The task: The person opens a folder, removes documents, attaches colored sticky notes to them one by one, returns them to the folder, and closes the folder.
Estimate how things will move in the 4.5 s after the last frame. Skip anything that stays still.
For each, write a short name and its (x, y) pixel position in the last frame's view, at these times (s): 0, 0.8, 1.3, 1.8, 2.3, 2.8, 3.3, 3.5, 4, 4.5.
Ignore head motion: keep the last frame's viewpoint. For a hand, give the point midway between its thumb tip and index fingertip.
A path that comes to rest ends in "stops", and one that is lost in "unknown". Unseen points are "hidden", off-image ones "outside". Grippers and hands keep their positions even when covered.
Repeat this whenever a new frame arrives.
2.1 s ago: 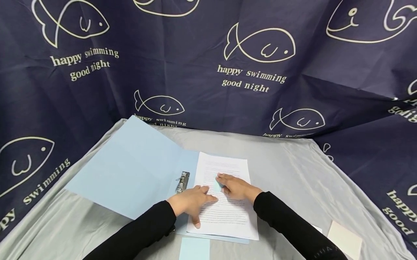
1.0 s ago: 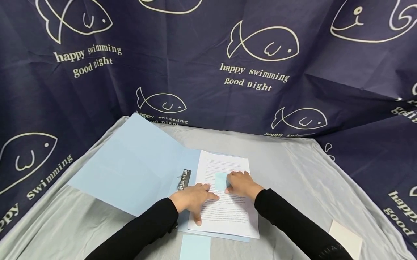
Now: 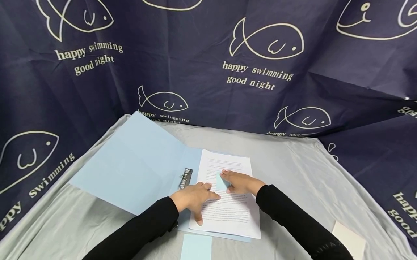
white printed sheet: (225, 194) (225, 194) (225, 194) (225, 194) (225, 194) (226, 193) (226, 190) (226, 190) (227, 189) (225, 179)
blue sticky note: (222, 182) (228, 180) (228, 180) (228, 180) (228, 180) (228, 180) (228, 180) (228, 180) (228, 180) (228, 175)
left hand: (209, 214) (210, 214) (210, 214) (210, 214) (211, 214) (214, 219) (213, 218) (209, 224) (205, 226) (199, 211)
right hand: (222, 184) (236, 186) (242, 185) (263, 187) (265, 190) stops

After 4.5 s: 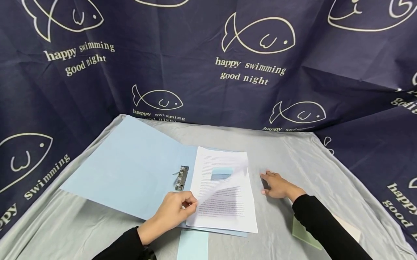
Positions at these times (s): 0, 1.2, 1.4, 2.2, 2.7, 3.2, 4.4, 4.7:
white printed sheet: (220, 176) (188, 155) (182, 155) (164, 163) stops
left hand: (194, 208) (161, 191) (156, 190) (138, 183) (135, 183) (161, 194) unknown

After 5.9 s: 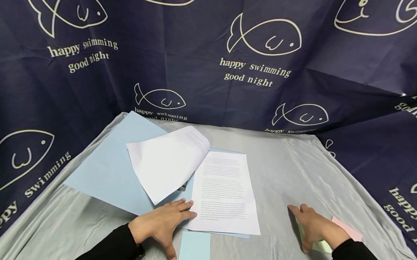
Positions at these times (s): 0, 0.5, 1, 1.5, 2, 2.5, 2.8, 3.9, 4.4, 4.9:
green sticky note pad: (313, 235) (311, 233) (308, 229) (284, 207) (259, 197) (236, 198) (228, 201) (220, 200) (217, 191) (215, 198)
left hand: (185, 239) (185, 239) (185, 238) (189, 234) (205, 217) (216, 201) (221, 199) (216, 193) (217, 188) (211, 191)
right hand: (296, 231) (303, 232) (298, 228) (275, 204) (252, 194) (231, 200) (223, 204) (220, 201) (218, 196) (222, 197)

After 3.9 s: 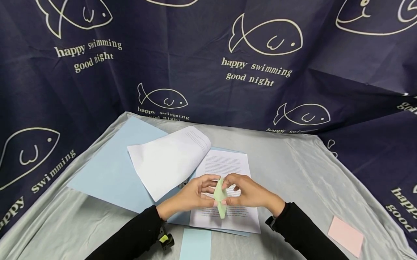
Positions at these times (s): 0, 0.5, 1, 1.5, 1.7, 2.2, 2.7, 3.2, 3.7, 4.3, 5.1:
green sticky note pad: (220, 197) (217, 188) (215, 195) (214, 196) (213, 197) (210, 198) (207, 202) (204, 204) (200, 208) (181, 233) (164, 243)
green sticky note: hidden hidden (226, 193) (225, 192) (226, 192) (225, 191) (226, 188) (228, 187) (232, 186) (230, 178) (226, 172)
left hand: (217, 191) (217, 186) (212, 189) (210, 189) (209, 190) (205, 192) (201, 195) (198, 197) (193, 201) (175, 224) (155, 232)
right hand: (220, 199) (218, 193) (222, 195) (223, 192) (224, 191) (227, 187) (231, 185) (234, 183) (236, 182) (231, 176) (227, 172)

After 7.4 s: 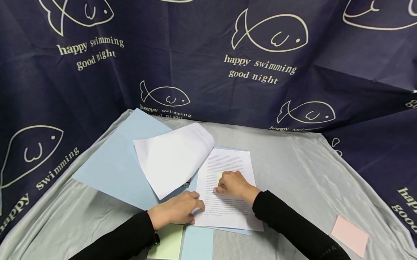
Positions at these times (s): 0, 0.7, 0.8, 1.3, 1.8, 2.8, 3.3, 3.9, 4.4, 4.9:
right hand: (216, 192) (215, 188) (215, 187) (215, 188) (225, 186) (232, 184) (214, 187) (214, 187) (226, 186) unknown

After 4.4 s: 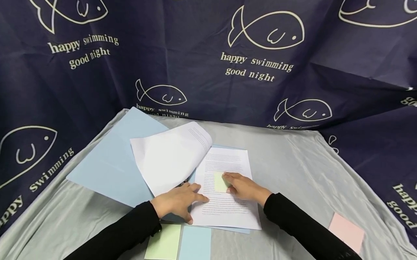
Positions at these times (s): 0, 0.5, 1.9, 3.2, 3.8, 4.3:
white printed sheet: (225, 188) (225, 188) (225, 188) (225, 187) (226, 181) (224, 173)
left hand: (198, 215) (197, 215) (199, 215) (192, 218) (189, 213) (186, 201)

